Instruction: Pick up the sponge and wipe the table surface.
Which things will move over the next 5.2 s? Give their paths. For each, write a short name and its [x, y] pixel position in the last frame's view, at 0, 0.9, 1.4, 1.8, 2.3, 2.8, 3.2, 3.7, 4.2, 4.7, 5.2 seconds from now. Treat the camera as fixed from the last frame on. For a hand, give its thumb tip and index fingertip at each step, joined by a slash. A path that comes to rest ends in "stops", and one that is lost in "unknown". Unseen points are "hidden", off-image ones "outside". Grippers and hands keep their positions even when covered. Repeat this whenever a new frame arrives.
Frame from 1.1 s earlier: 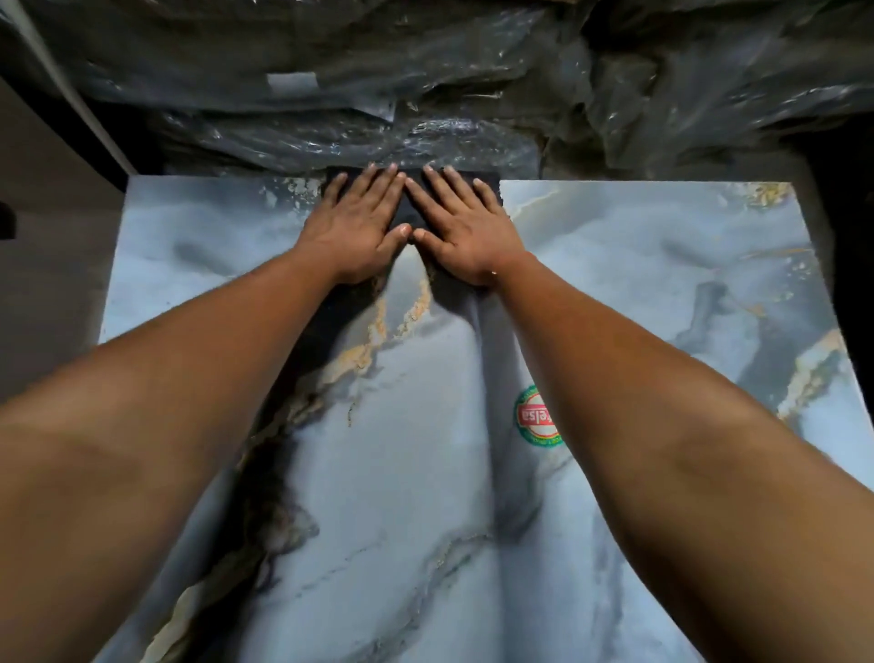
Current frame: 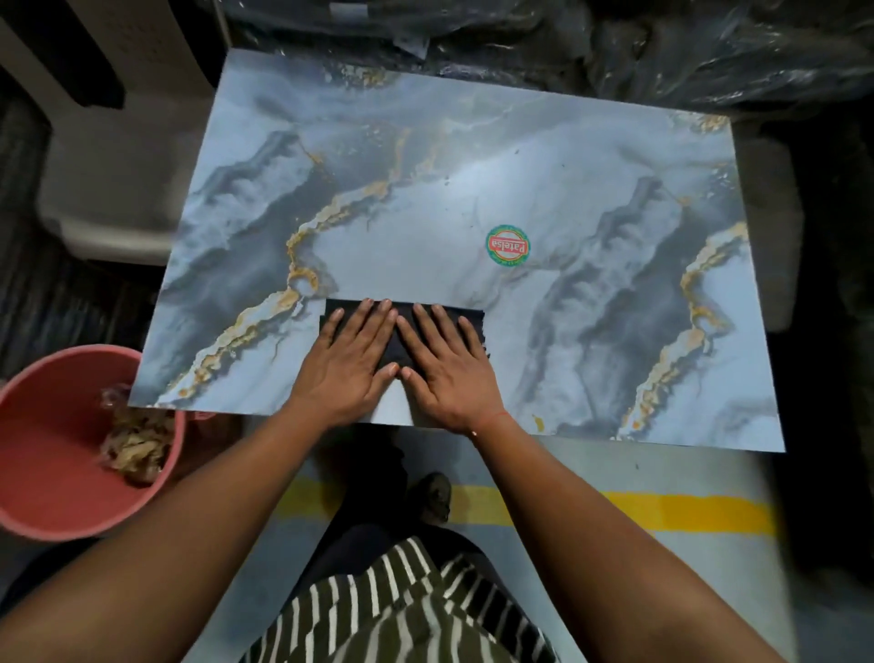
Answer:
black rectangular sponge: [402, 336] [362, 250] [358, 92] [346, 83] [296, 237] [269, 371] [232, 365] [247, 202] [274, 76] [255, 99] [217, 274]
left hand: [393, 361]/[385, 310] [353, 268]/[347, 227] [350, 113]/[348, 79] [338, 101]/[337, 67] [285, 256]/[280, 215] [256, 402]/[251, 347] [222, 395]/[218, 341] [233, 219]/[237, 179] [264, 90]/[266, 57] [242, 111]/[246, 82] [203, 306]/[200, 252]
right hand: [408, 367]/[409, 319] [368, 276]/[368, 233] [358, 114]/[362, 80] [346, 104]/[351, 73] [300, 261]/[303, 218] [272, 402]/[272, 347] [234, 393]/[238, 338] [246, 224]/[255, 186] [266, 89]/[278, 58] [254, 117]/[263, 87] [211, 308]/[224, 258]

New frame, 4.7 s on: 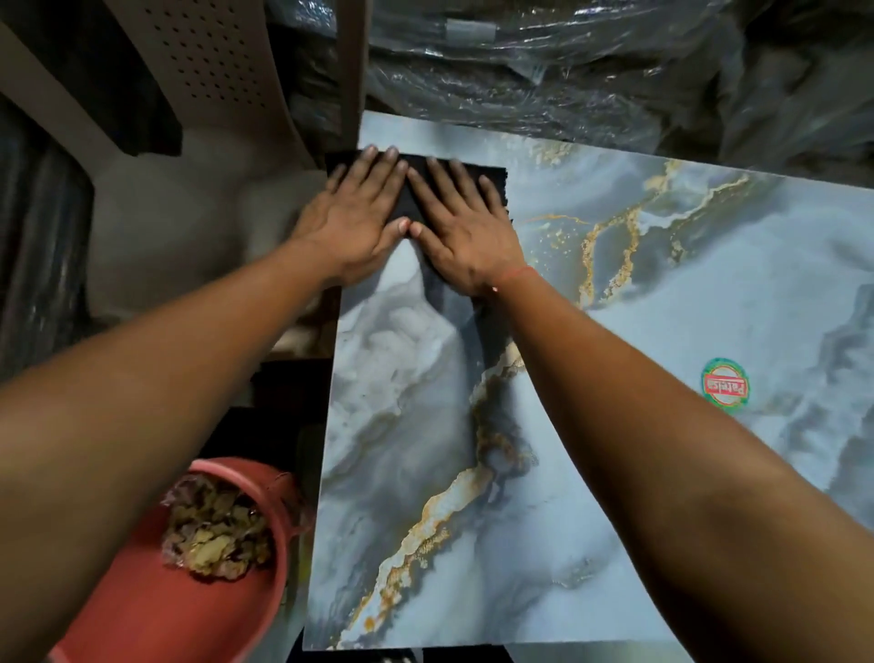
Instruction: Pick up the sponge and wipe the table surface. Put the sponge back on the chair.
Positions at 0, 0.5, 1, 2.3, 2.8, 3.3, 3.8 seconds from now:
black rectangular sponge: [414, 195] [398, 461] [442, 629] [405, 648] [183, 396] [199, 326] [205, 238]
left hand: [406, 219]/[395, 165] [386, 508]/[369, 426] outside/[417, 615] outside/[347, 583] [101, 413]/[142, 350] [140, 354]/[172, 315] [157, 247]/[172, 220]
right hand: [416, 224]/[420, 174] [399, 513]/[405, 437] outside/[460, 619] outside [269, 393]/[254, 367] [272, 322]/[257, 315] [257, 230]/[255, 226]

